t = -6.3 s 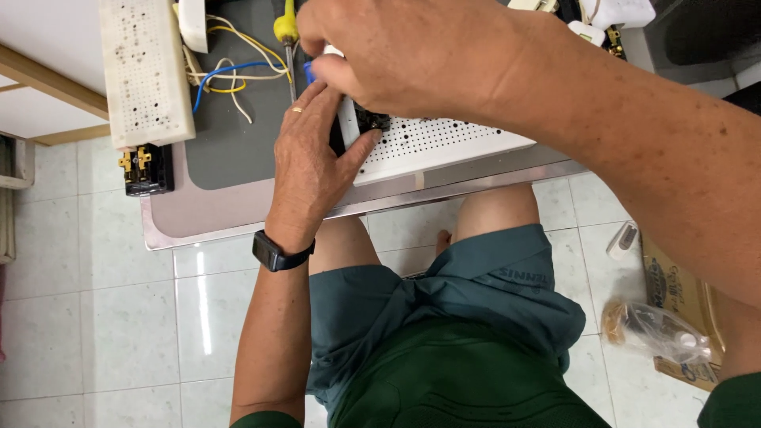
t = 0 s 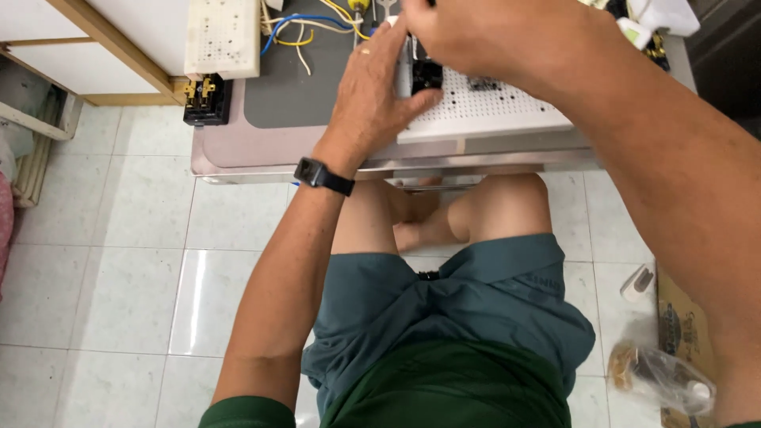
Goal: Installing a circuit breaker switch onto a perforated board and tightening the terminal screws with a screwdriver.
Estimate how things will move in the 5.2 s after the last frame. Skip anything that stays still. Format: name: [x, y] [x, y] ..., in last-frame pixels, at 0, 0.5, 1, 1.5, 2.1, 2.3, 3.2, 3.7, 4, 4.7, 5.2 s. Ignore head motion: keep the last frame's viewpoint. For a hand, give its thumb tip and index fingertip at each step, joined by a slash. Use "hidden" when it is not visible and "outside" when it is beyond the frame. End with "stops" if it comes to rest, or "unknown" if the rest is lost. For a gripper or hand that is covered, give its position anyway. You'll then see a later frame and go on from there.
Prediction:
dark blue-and-black screwdriver: hidden [440, 7] outside outside outside outside [425, 13] [425, 4] [425, 4] outside outside
left hand: [435, 95]/[413, 13] [431, 128]/[396, 49] [430, 122]/[400, 51] [431, 130]/[402, 56] [430, 128]/[404, 59] [430, 127]/[403, 59] [429, 124]/[405, 62] [427, 122]/[404, 63] stops
right hand: outside/[471, 25] outside/[453, 3] outside outside outside outside [403, 11]/outside outside outside outside outside

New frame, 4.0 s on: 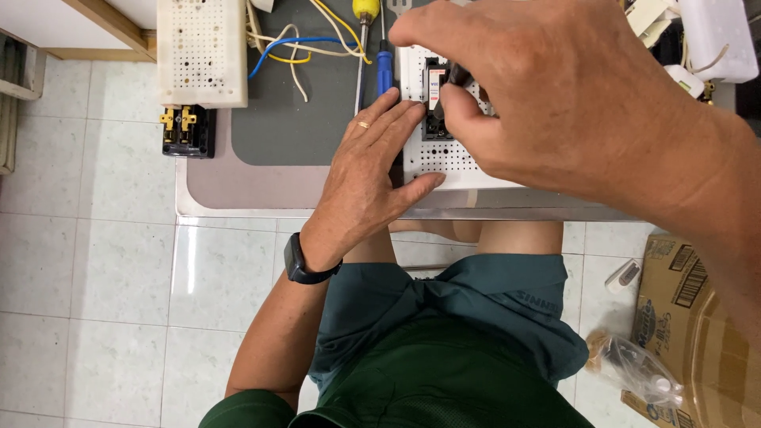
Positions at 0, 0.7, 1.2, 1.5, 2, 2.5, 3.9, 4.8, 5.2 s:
dark blue-and-black screwdriver: [457, 77] [461, 67] [465, 71] [471, 71] [463, 70] [479, 69] [473, 84] [461, 81] [463, 78]
right hand: [461, 69]/[415, 38] [444, 50]/[428, 35] [450, 65]/[408, 41] [424, 58]/[433, 44] [456, 62]/[436, 42] [441, 56]/[451, 42] [455, 68]/[410, 45] [452, 68]/[415, 33] [446, 68]/[417, 36]

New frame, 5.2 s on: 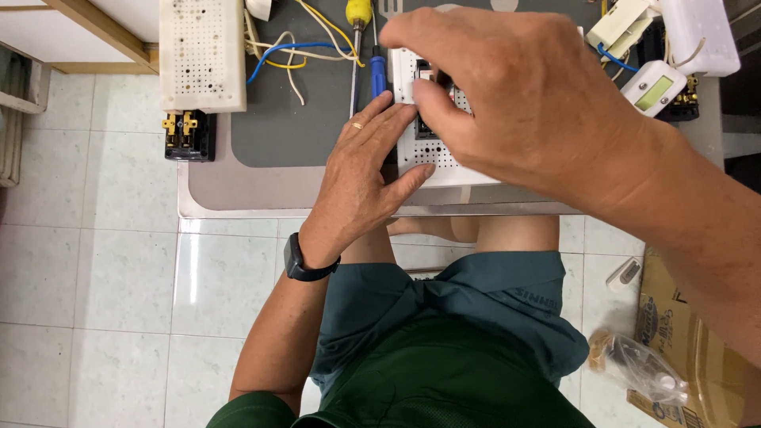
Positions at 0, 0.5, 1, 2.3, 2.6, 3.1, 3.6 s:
dark blue-and-black screwdriver: [442, 78] [456, 75] [447, 78] [458, 72] [461, 63] hidden hidden
left hand: [431, 168]/[415, 110] [431, 167]/[415, 110] [433, 167]/[416, 108] [434, 169]/[417, 110] [433, 168]/[416, 110] [433, 169]/[413, 108] [432, 170]/[419, 42]
right hand: [426, 69]/[397, 40] [441, 60]/[406, 40] [430, 70]/[397, 30] [436, 81]/[401, 25] [445, 75]/[405, 17] [443, 64]/[400, 36] [400, 86]/[415, 68]

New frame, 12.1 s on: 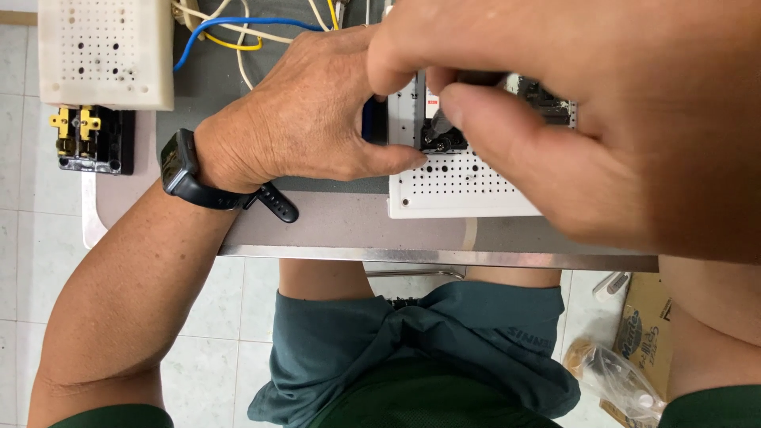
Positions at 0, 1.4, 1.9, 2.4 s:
dark blue-and-black screwdriver: [473, 81] hidden hidden [451, 98]
left hand: [416, 157]/[423, 73] [421, 184]/[407, 126] [410, 228]/[406, 176] [412, 233]/[405, 176]

